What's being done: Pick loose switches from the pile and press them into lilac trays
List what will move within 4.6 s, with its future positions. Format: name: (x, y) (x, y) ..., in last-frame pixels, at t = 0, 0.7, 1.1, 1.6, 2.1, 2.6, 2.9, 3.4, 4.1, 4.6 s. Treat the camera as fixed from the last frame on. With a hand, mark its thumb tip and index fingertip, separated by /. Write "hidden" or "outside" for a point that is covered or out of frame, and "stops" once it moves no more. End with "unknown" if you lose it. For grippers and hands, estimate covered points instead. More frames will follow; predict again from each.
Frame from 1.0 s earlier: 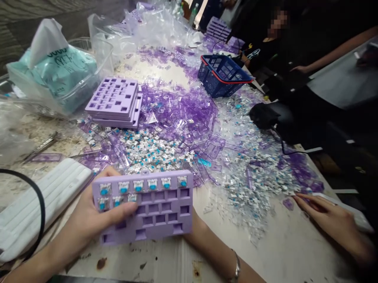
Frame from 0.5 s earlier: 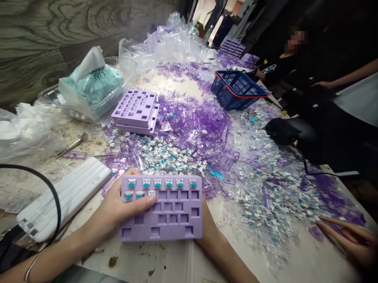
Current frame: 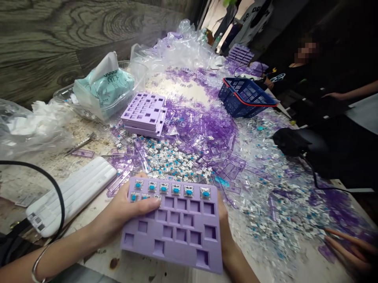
white switch with blue stem: hidden (193, 213) (191, 219) (176, 215) (177, 220) (175, 219) (176, 226) (176, 228) (177, 234) (175, 232)
left hand: (164, 198)/(146, 193) (172, 206)/(153, 201) (175, 214)/(157, 205) (174, 213)/(160, 205) (174, 217)/(157, 209) (176, 219)/(158, 209) (174, 224)/(156, 213) (174, 225)/(161, 203) (173, 235)/(155, 209) (170, 231)/(156, 209)

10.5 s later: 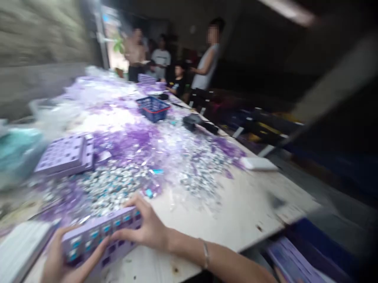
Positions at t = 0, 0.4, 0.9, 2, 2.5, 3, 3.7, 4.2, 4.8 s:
lilac tray with switch sockets: (103, 240) (103, 257) (108, 277) (116, 271) (112, 269) (111, 268) (111, 266) (112, 271) (125, 249)
white switch with blue stem: hidden hidden (108, 260) hidden (114, 253) (114, 251) (114, 251) (114, 253) hidden
white switch with blue stem: hidden hidden hidden (125, 232) (121, 241) (120, 244) (122, 244) (122, 245) (130, 229)
right hand: (137, 225)/(148, 212) (111, 246)/(119, 231) (135, 201)/(129, 202) (125, 241)/(127, 233) (130, 243)/(118, 241) (125, 242)/(118, 245) (124, 239)/(123, 246) (126, 245)/(126, 246) (135, 230)/(129, 233)

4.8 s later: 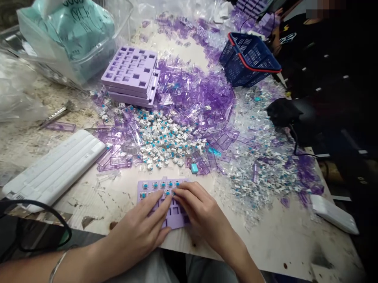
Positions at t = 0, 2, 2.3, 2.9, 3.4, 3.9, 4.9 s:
lilac tray with switch sockets: (164, 204) (170, 179) (170, 182) (172, 191) (170, 195) (171, 195) (156, 210)
white switch with blue stem: hidden (173, 181) (173, 180) (174, 181) (170, 201) (165, 200) (157, 197)
white switch with blue stem: (174, 192) (181, 182) hidden hidden hidden hidden (165, 195)
right hand: (179, 197)/(171, 194) (173, 186)/(181, 172) (175, 180)/(183, 170) (181, 178)/(189, 174) (185, 202)/(190, 186) (185, 197)/(189, 189) (178, 162)/(178, 160)

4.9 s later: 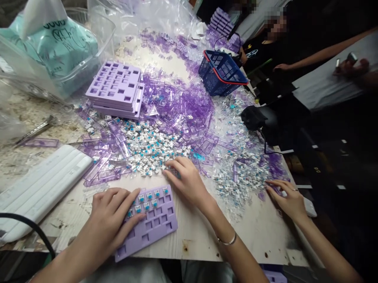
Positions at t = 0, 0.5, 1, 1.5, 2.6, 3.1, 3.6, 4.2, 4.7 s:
lilac tray with switch sockets: (146, 221) (141, 213) (140, 212) (141, 213) (139, 216) (141, 214) (141, 215) (143, 220) (147, 226)
white switch with blue stem: (147, 208) (146, 205) (145, 203) (144, 201) (142, 203) (144, 203) (144, 208) (143, 213) (146, 216)
white switch with blue stem: (155, 204) (150, 201) (151, 200) (151, 200) (149, 202) (152, 202) (153, 207) (154, 213) (156, 215)
white switch with blue stem: hidden (170, 176) (157, 201) (157, 200) (157, 201) (159, 201) (160, 206) (162, 213) (165, 216)
left hand: (138, 212)/(141, 190) (139, 221)/(150, 209) (138, 225)/(150, 214) (132, 224)/(146, 212) (135, 218)/(142, 213) (149, 237)/(148, 216) (148, 239)/(147, 228) (149, 246)/(145, 234) (151, 254)/(146, 235)
right hand: (166, 170)/(166, 169) (171, 181)/(167, 174) (159, 206)/(154, 202) (161, 204)/(154, 200) (161, 201)/(163, 210) (162, 199)/(162, 189) (160, 206)/(161, 187) (161, 214)/(168, 202) (161, 214)/(168, 199)

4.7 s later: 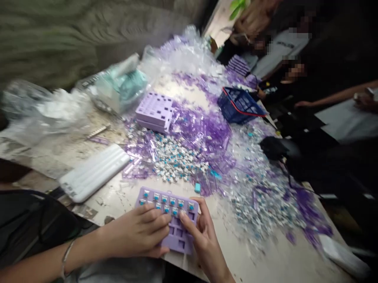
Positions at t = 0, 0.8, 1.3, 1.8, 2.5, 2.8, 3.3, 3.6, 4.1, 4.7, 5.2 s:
lilac tray with switch sockets: (167, 219) (353, 140) outside (301, 81) (239, 35) (233, 52) (232, 106) (252, 105) (281, 99) (270, 115) (257, 135)
white switch with blue stem: (167, 210) hidden hidden hidden hidden hidden (241, 100) (256, 98) (294, 92) (293, 107) hidden
white switch with blue stem: (175, 211) hidden hidden hidden hidden (244, 41) (252, 103) (275, 104) (313, 97) (318, 111) hidden
white switch with blue stem: (183, 213) hidden hidden hidden (265, 17) (260, 38) hidden hidden hidden hidden hidden
white switch with blue stem: hidden hidden hidden hidden hidden hidden (291, 110) (308, 104) (324, 107) (331, 119) (300, 134)

